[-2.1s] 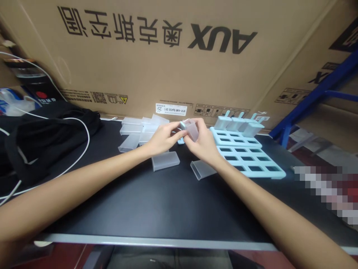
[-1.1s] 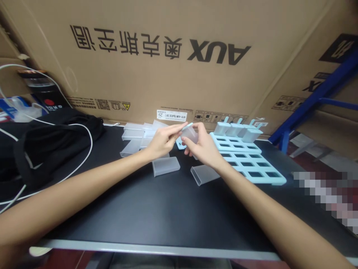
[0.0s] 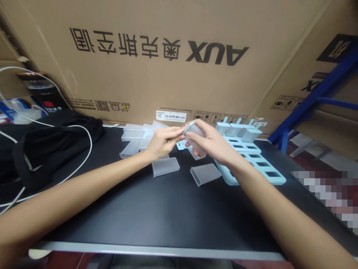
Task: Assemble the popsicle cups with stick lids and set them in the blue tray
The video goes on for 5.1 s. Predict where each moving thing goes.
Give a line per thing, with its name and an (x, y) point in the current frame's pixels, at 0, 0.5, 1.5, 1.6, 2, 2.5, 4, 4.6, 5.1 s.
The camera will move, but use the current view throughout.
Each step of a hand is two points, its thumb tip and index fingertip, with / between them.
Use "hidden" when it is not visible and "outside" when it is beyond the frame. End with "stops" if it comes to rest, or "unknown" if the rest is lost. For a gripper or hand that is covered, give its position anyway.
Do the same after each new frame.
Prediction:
translucent popsicle cup: (194, 132) (190, 129) (187, 142) (187, 142) (189, 142) (242, 135) (239, 134) hidden hidden
light blue slotted lid: (188, 126) (186, 115) (189, 133) (189, 133) (193, 132) (245, 126) (241, 128) hidden hidden
light blue popsicle stick: hidden hidden (198, 114) (199, 115) (197, 128) (250, 122) hidden hidden hidden
translucent popsicle cup: hidden hidden hidden hidden hidden (193, 135) (192, 132) (212, 124) (220, 135)
left hand: (184, 137)/(191, 128) (186, 125)/(188, 112) (189, 141)/(182, 126) (189, 141)/(181, 127) (194, 143)/(184, 126) (196, 164)/(198, 158) (180, 143)/(182, 131) (197, 137)/(192, 134) (199, 137)/(202, 133)
right hand: (188, 132)/(186, 129) (200, 118)/(198, 117) (190, 128)/(194, 118) (190, 127)/(194, 118) (197, 140)/(194, 132) (253, 129)/(245, 126) (195, 140)/(195, 129) (213, 131)/(213, 125) (214, 138)/(217, 135)

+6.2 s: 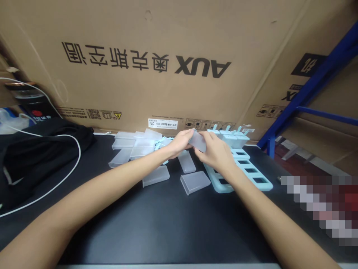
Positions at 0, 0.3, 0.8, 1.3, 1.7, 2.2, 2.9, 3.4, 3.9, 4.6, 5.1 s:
translucent popsicle cup: (197, 141) (198, 141) (182, 132) (170, 141) (190, 137) (208, 136) (213, 140) (212, 140) hidden hidden hidden
light blue slotted lid: (192, 132) (194, 133) (175, 122) (174, 131) (193, 129) (209, 129) (214, 134) (213, 133) hidden hidden hidden
light blue popsicle stick: hidden hidden hidden (188, 133) (204, 116) (213, 124) (215, 128) (215, 128) hidden hidden hidden
translucent popsicle cup: hidden hidden hidden hidden hidden hidden hidden (175, 148) (173, 147) (174, 133) (170, 144)
light blue slotted lid: hidden hidden hidden hidden hidden hidden (189, 144) (189, 144) (187, 144) (189, 131) (189, 139)
left hand: (196, 129)/(200, 133) (197, 132)/(203, 131) (180, 128)/(183, 115) (174, 139)/(172, 126) (193, 137)/(190, 123) (208, 136)/(204, 122) (186, 148)/(186, 148) (172, 139)/(174, 140) (171, 151)/(175, 142) (178, 140)/(176, 127) (179, 149)/(174, 139)
right hand: (198, 146)/(198, 135) (197, 145)/(198, 133) (196, 132)/(192, 129) (193, 139)/(193, 138) (196, 125)/(197, 122) (214, 133)/(210, 129) (222, 139)/(217, 134) (219, 137)/(213, 134) (196, 147)/(191, 142) (190, 133)/(193, 134) (190, 140)/(187, 139)

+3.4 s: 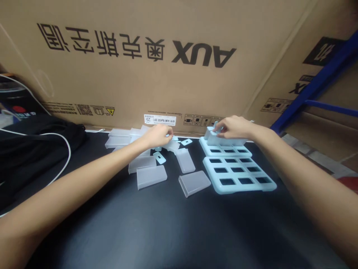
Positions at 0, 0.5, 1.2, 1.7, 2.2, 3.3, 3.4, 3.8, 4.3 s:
translucent popsicle cup: (172, 146) (171, 145) (171, 130) (166, 144) (163, 158) (144, 159) (144, 159) (143, 157) (155, 156)
light blue slotted lid: (186, 142) (185, 142) (187, 128) (187, 140) (170, 157) (148, 152) (148, 153) (146, 155) (154, 144)
light blue popsicle stick: hidden hidden hidden hidden hidden hidden hidden (168, 141) (172, 130)
left hand: (170, 136)/(172, 137) (168, 150)/(173, 139) (175, 138)/(173, 124) (176, 149)/(170, 138) (171, 163)/(167, 139) (151, 141)/(156, 141) (152, 142)/(157, 142) (162, 151)/(158, 143) (161, 153)/(160, 138)
right hand: (220, 134)/(214, 131) (195, 145)/(190, 140) (189, 131)/(192, 132) (189, 139)/(185, 137) (174, 149)/(178, 150) (180, 143)/(175, 141) (180, 142)/(175, 140) (174, 144)/(170, 142) (179, 135)/(179, 134)

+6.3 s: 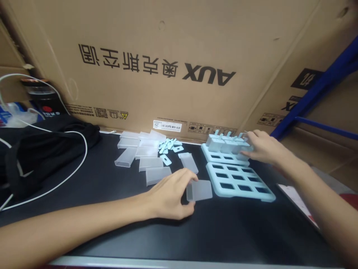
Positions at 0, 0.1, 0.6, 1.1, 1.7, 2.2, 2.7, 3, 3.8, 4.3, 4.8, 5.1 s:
translucent popsicle cup: (199, 191) (197, 187) (185, 186) (175, 157) (174, 173) (180, 181) (190, 173) (190, 174) (235, 150) (232, 151) (234, 151) hidden
light blue slotted lid: (178, 149) (178, 149) (181, 149) (184, 149) (182, 172) (190, 182) (193, 164) (193, 165) (238, 143) (235, 144) (236, 145) hidden
light blue popsicle stick: hidden hidden hidden hidden hidden hidden (201, 135) (201, 147) (243, 139) (240, 141) hidden hidden
left hand: (193, 202)/(199, 182) (193, 202)/(200, 178) (188, 204)/(192, 174) (183, 168)/(180, 142) (187, 179)/(188, 165) (188, 191)/(196, 169) (186, 179)/(188, 163) (187, 180)/(185, 163) (191, 193)/(196, 182) (191, 195)/(195, 190) (191, 197)/(194, 189) (182, 160)/(180, 158)
right hand: (241, 148)/(243, 140) (221, 142)/(224, 138) (182, 146)/(180, 145) (184, 147)/(184, 142) (187, 137)/(181, 140) (180, 143)/(177, 145) (197, 147)/(200, 131) (196, 160)/(197, 151) (246, 147)/(238, 144) (244, 149)/(235, 146) (236, 142)/(231, 142) (190, 142)/(186, 139)

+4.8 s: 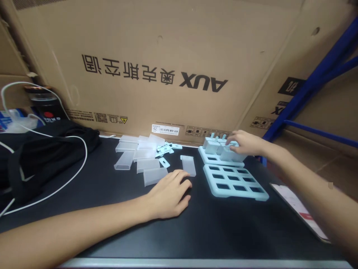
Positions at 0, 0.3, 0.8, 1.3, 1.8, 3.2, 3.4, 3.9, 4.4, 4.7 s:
translucent popsicle cup: (189, 166) (189, 166) (189, 166) (195, 165) (183, 175) (180, 190) (180, 187) (184, 187) (182, 183) (186, 182)
light blue slotted lid: (177, 146) (177, 146) (181, 142) (208, 150) (200, 169) (187, 189) (186, 185) (185, 177) (189, 177) (195, 175)
light blue popsicle stick: hidden hidden hidden hidden hidden (167, 146) (164, 147) (195, 148) (196, 176) (205, 173)
left hand: (189, 198)/(191, 190) (179, 163)/(178, 161) (176, 151)/(172, 146) (197, 175)/(195, 162) (182, 181)/(185, 167) (189, 199)/(188, 188) (189, 195)/(185, 186) (189, 188)/(181, 177) (191, 189)/(182, 174) (192, 191)/(184, 177)
right hand: (230, 145)/(226, 145) (187, 145)/(183, 143) (184, 146)/(182, 141) (203, 155)/(203, 149) (192, 177)/(191, 166) (174, 149)/(170, 149) (173, 149)/(167, 148) (191, 155)/(189, 145) (197, 183)/(190, 177) (206, 180)/(200, 178)

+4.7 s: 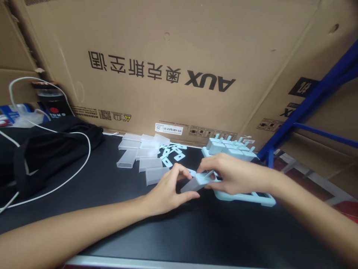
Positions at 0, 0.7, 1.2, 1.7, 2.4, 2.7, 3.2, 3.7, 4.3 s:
translucent popsicle cup: (192, 185) (219, 154) (217, 149) (221, 155) (221, 155) (221, 155) (221, 155) (221, 155) hidden
light blue slotted lid: (202, 178) (221, 148) (222, 148) (222, 150) (222, 150) (222, 150) (222, 150) (222, 150) hidden
translucent popsicle cup: (156, 176) (156, 176) (172, 180) (182, 184) (176, 172) (176, 174) (174, 188) (172, 190) (182, 178)
light blue slotted lid: (190, 171) (190, 171) (190, 171) (190, 173) (187, 169) (184, 171) (182, 186) (179, 189) (184, 168)
light blue popsicle stick: hidden hidden hidden hidden hidden hidden hidden (165, 147) (205, 149)
left hand: (196, 193)/(188, 178) (184, 187)/(183, 182) (180, 186)/(176, 174) (178, 194)/(185, 173) (183, 185)/(186, 161) (182, 185)/(180, 153) (185, 195)/(186, 183) (183, 196)/(186, 186) (179, 177)/(176, 166)
right hand: (212, 183)/(205, 180) (226, 153)/(221, 149) (211, 152)/(212, 145) (190, 175)/(188, 171) (188, 167)/(186, 159) (185, 170)/(184, 162) (184, 159)/(180, 160) (177, 152)/(171, 151) (191, 157)/(197, 151)

